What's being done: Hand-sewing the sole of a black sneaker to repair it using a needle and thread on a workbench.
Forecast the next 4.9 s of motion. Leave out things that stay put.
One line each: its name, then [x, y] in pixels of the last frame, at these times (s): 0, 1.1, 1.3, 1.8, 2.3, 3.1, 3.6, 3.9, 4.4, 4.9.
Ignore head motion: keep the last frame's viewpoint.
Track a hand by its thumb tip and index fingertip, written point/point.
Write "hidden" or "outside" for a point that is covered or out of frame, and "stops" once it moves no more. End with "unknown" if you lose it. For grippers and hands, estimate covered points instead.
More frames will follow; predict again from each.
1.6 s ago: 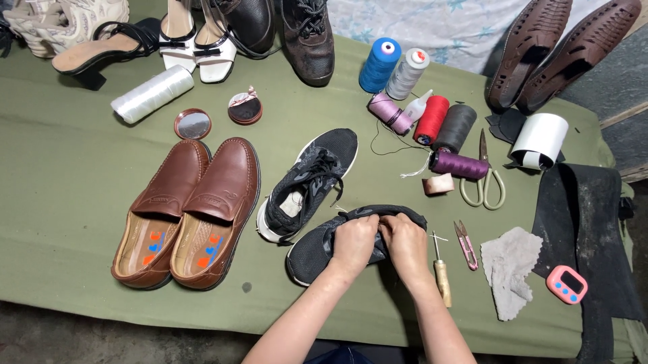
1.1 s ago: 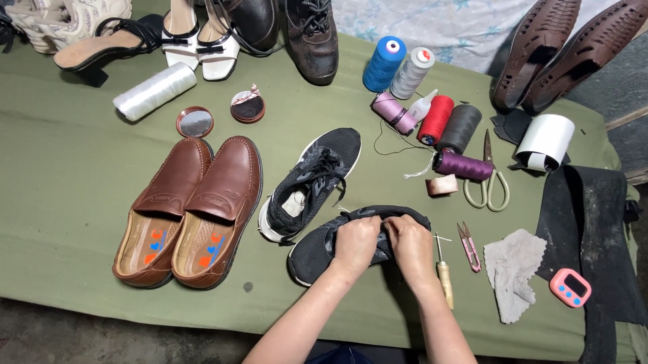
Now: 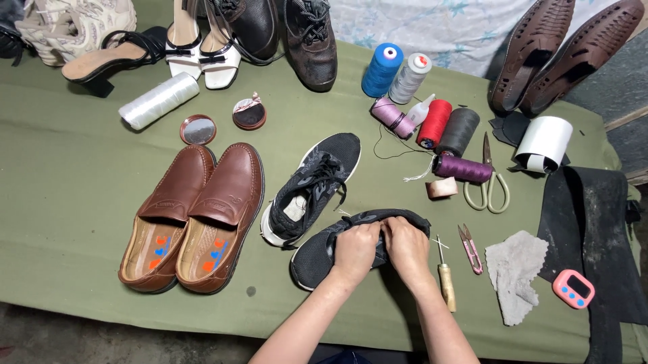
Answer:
black sneaker with white sole: [354, 246] [354, 247] [355, 247] [354, 247] [356, 248] [357, 249] [360, 252] [363, 272] [383, 287] [373, 287]
left hand: [373, 230]/[376, 227] [372, 237]/[373, 235] [370, 238]/[371, 233] [373, 236]/[375, 235] [376, 237]/[372, 243] [377, 243]/[380, 243] [366, 214]/[362, 224] [344, 241]/[353, 252] [368, 250]/[371, 254] [345, 216]/[346, 226]
right hand: [385, 227]/[387, 231] [387, 230]/[383, 228] [386, 230]/[382, 230] [386, 225]/[381, 222] [404, 234]/[397, 228] [390, 254]/[392, 256] [404, 246]/[390, 248] [402, 255]/[397, 266] [432, 265]/[427, 276] [407, 256]/[403, 268]

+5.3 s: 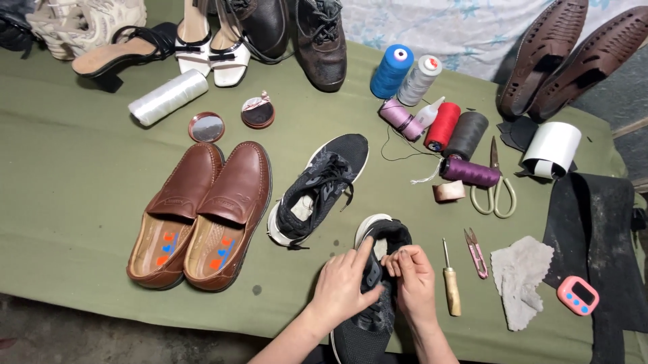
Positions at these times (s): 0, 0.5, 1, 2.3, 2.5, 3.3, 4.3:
black sneaker with white sole: [373, 288] [363, 275] [362, 272] [364, 271] [363, 270] [364, 270] [385, 277]
wooden-handled sewing awl: [451, 282] [451, 282] [451, 282] [402, 274] [387, 266] [381, 262] [418, 294]
left hand: [382, 286]/[369, 238] [358, 239]/[368, 228] [370, 243]/[357, 235] [362, 234]/[352, 235] [360, 234]/[350, 234] [360, 233]/[350, 233] [373, 256]/[370, 248]
right hand: [402, 251]/[398, 263] [401, 258]/[397, 269] [352, 285]/[354, 292] [402, 272]/[403, 262] [389, 260]/[393, 257] [389, 263]/[390, 253] [412, 289]/[414, 276]

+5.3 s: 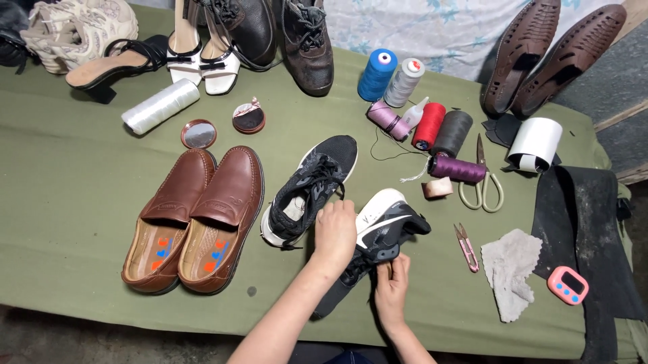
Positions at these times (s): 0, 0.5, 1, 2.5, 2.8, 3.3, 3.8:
black sneaker with white sole: [371, 250] [368, 249] [366, 250] [372, 248] [369, 245] [367, 262] [368, 264]
wooden-handled sewing awl: [389, 270] [395, 262] [395, 264] [398, 267] [395, 268] [404, 262] [410, 257]
left hand: [343, 215]/[349, 218] [351, 217]/[347, 223] [353, 222]/[355, 217] [362, 220]/[359, 221] [358, 211]/[355, 221] [353, 227]/[352, 233] [353, 231]/[353, 235]
right hand: [383, 261]/[380, 252] [380, 258]/[382, 251] [380, 259]/[383, 257] [391, 267]/[396, 257] [396, 274]/[390, 260] [409, 274]/[411, 261] [415, 266]/[415, 252]

